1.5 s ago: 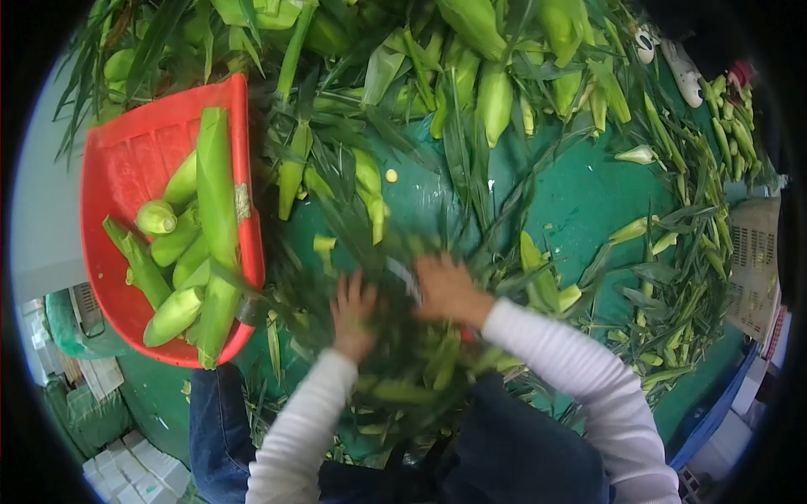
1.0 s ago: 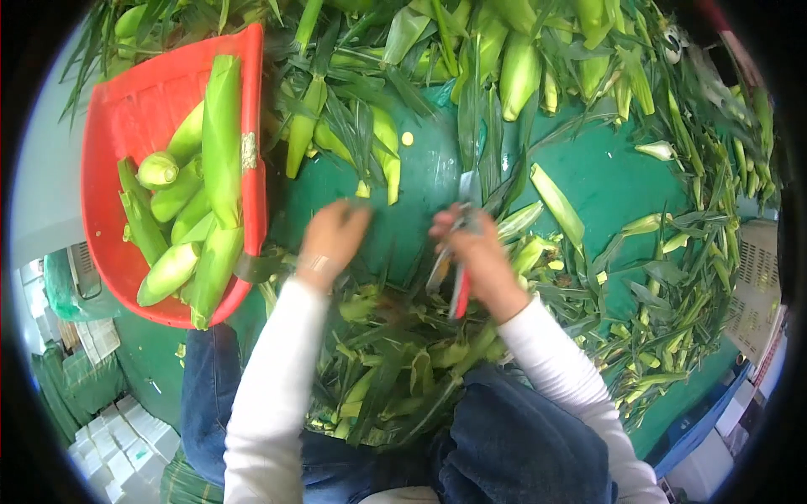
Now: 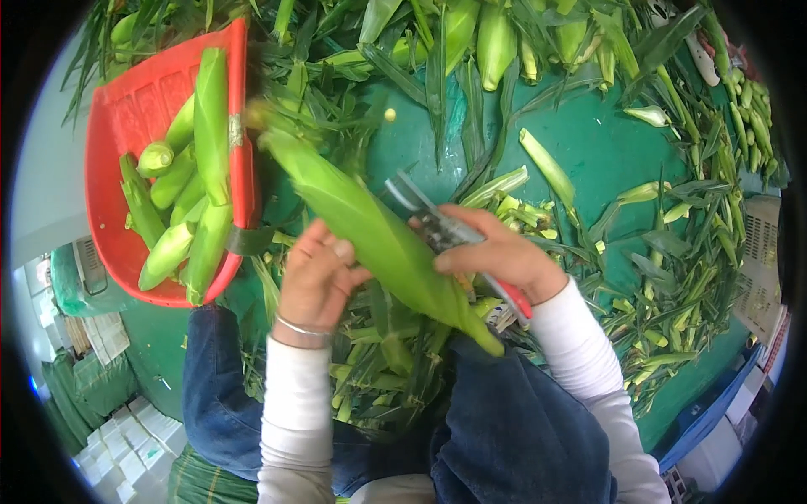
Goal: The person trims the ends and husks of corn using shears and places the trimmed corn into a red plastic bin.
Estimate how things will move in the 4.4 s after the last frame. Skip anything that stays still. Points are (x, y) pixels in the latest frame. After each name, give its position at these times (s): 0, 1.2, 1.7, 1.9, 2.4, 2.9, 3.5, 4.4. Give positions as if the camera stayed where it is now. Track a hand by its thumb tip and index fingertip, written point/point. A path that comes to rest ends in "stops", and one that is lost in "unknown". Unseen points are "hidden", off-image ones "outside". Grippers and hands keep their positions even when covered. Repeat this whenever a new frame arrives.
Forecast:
red-handled metal shears: (448, 236) (422, 284) (427, 267) (430, 288) (416, 257) (450, 236) (488, 250) (468, 266)
green ear of corn: (372, 233) (281, 258) (292, 284) (296, 275) (298, 290) (164, 249) (165, 200) (165, 200)
green ear of corn: hidden hidden hidden hidden hidden hidden (398, 95) (323, 293)
left hand: (346, 247)/(352, 210) (247, 286)/(242, 244) (226, 237)/(269, 212) (258, 234)/(294, 227) (303, 280)/(300, 251) (150, 205)/(165, 218) (387, 125)/(374, 109) (280, 363)/(268, 330)
right hand: (436, 276)/(419, 234) (405, 290)/(394, 273) (416, 294)/(405, 255) (424, 307)/(421, 262) (408, 295)/(392, 251) (428, 247)/(425, 212) (465, 260)/(477, 244) (444, 242)/(432, 224)

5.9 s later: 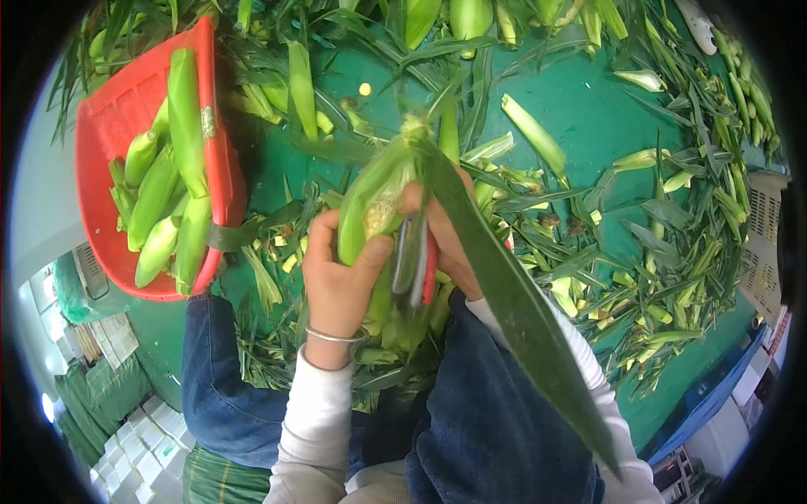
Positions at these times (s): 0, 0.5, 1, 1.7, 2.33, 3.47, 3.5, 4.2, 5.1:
red-handled metal shears: (417, 246) (431, 225) (576, 237) (596, 228) (457, 267) (419, 236) (435, 231) (405, 216) (470, 47)
green ear of corn: (376, 202) (364, 202) (555, 177) hidden hidden hidden hidden hidden hidden
green ear of corn: (303, 88) (303, 88) (239, 103) (371, 131) (246, 213) (256, 258) (259, 254) (309, 236) (112, 197)
left hand: (383, 240)/(355, 218) (326, 224)/(356, 213) (221, 114)/(234, 108) (382, 159)/(368, 145) (213, 245)/(217, 191) (206, 229)/(249, 192) (210, 222)/(265, 184) (302, 281)/(277, 221) (89, 182)/(80, 156)
right hand: (399, 190)/(404, 166) (399, 197)/(392, 175) (567, 233)/(572, 202) (587, 237)/(578, 203) (447, 292)/(431, 230) (400, 272)/(392, 217) (413, 262)/(410, 208) (394, 241)/(394, 213) (455, 41)/(484, 24)

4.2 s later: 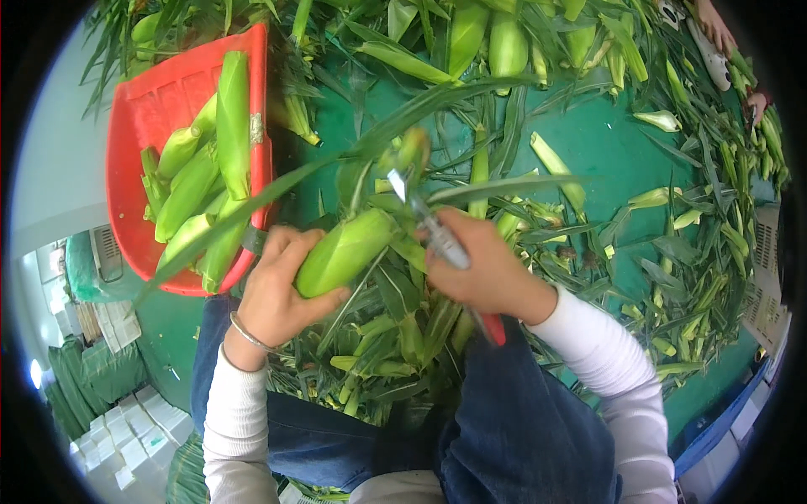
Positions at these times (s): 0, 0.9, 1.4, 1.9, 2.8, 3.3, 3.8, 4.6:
red-handled metal shears: (441, 242) (504, 87) (555, 110) (491, 252) (446, 270) (420, 265) (451, 232) (420, 294)
green ear of corn: (345, 252) (144, 188) (180, 117) stops
green ear of corn: (508, 47) (508, 47) (528, 68) (371, 238) (295, 259) (331, 275) (343, 310) (369, 300)
left hand: (336, 294)/(319, 234) (123, 167)/(116, 138) (378, 183)/(386, 166) (308, 202)/(336, 179) (245, 250)/(273, 217) (349, 271)/(343, 250) (341, 277)/(366, 277) (234, 180)/(257, 218)
right hand: (430, 264)/(431, 238) (492, 80)/(518, 65) (527, 93)/(543, 91) (477, 282)/(460, 243) (431, 298)/(418, 247) (424, 305)/(403, 259) (424, 269)/(422, 207) (394, 342)/(396, 281)

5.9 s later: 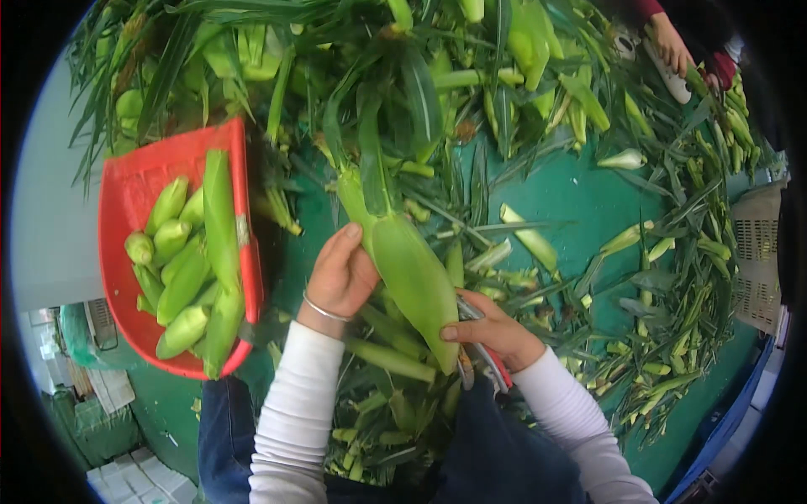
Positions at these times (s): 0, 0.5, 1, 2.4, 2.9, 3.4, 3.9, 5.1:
red-handled metal shears: (477, 330) (471, 339) (393, 343) (389, 376) (451, 327) (465, 329) (457, 336) (449, 355)
green ear of corn: (406, 271) (289, 311) (290, 326) (360, 375) (258, 368) (198, 333) (149, 295) (149, 295)
green ear of corn: hidden hidden hidden hidden hidden outside outside (357, 375)
left hand: (353, 223)/(387, 214) (225, 341)/(244, 307) (237, 347)/(255, 328) (327, 355)/(349, 338) (261, 428)/(232, 356) (141, 160)/(138, 126) outside (314, 360)/(327, 326)
right hand: (442, 330)/(437, 297) (451, 357)/(444, 315) (385, 368)/(379, 326) (388, 396)/(382, 359) (432, 352)/(430, 313) (441, 349)/(448, 308) (433, 350)/(444, 316) (435, 356)/(408, 340)

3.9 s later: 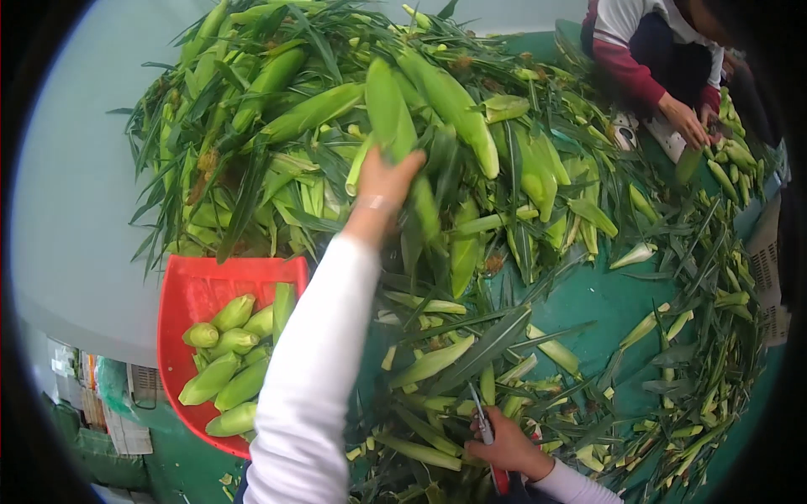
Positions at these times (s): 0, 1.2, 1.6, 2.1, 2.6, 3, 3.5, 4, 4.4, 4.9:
red-handled metal shears: (487, 435) (477, 449) (471, 454) (457, 439) (446, 451) (466, 453) (456, 449) (457, 478) (476, 381) (540, 202)
green ear of corn: (391, 116) (402, 461) (417, 428) (399, 439) (408, 461) (391, 473) (410, 453) (417, 452) (236, 399) (195, 365)
left hand: (420, 158)/(392, 147) (368, 452)/(378, 428) (419, 440)/(415, 421) (390, 468)/(380, 431) (407, 449)/(408, 438) (364, 448)/(396, 441) (394, 450)/(398, 472) (421, 488)/(416, 493) (172, 449)/(191, 459) (271, 424)/(286, 421)
right hand: (466, 446)/(476, 419) (465, 449)/(445, 439) (448, 469)/(442, 444) (457, 458)/(453, 436) (437, 465)/(434, 435) (456, 470)/(448, 427) (435, 471)/(447, 424) (426, 501)/(417, 448) (458, 396)/(469, 361) (527, 209)/(545, 187)

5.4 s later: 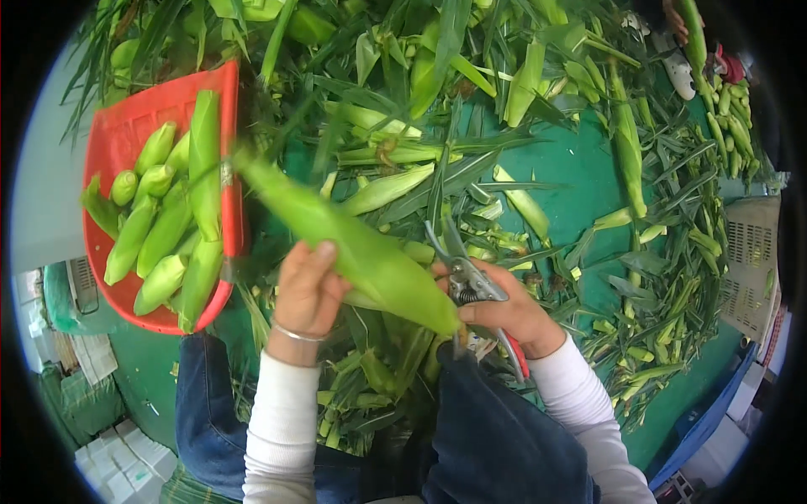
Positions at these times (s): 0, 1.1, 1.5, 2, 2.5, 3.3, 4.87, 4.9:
red-handled metal shears: (474, 287) (495, 277) (482, 276) (413, 289) (408, 314) (450, 263) (430, 286) (431, 290)
green ear of corn: (353, 248) (333, 255) (312, 242) (269, 267) (297, 314) (232, 337) (119, 209) (119, 209)
left hand: (326, 247)/(339, 230) (267, 250)/(281, 216) (268, 220)/(278, 193) (200, 292)/(201, 248) (302, 280)/(318, 270) (259, 311)/(264, 289) (317, 232)/(330, 216) (307, 230)/(326, 214)
right hand: (460, 319)/(441, 270) (471, 297)/(467, 263) (469, 304)/(470, 262) (401, 313)/(392, 246) (405, 333)/(378, 267) (427, 290)/(423, 240) (410, 326)/(405, 260) (416, 325)/(408, 264)

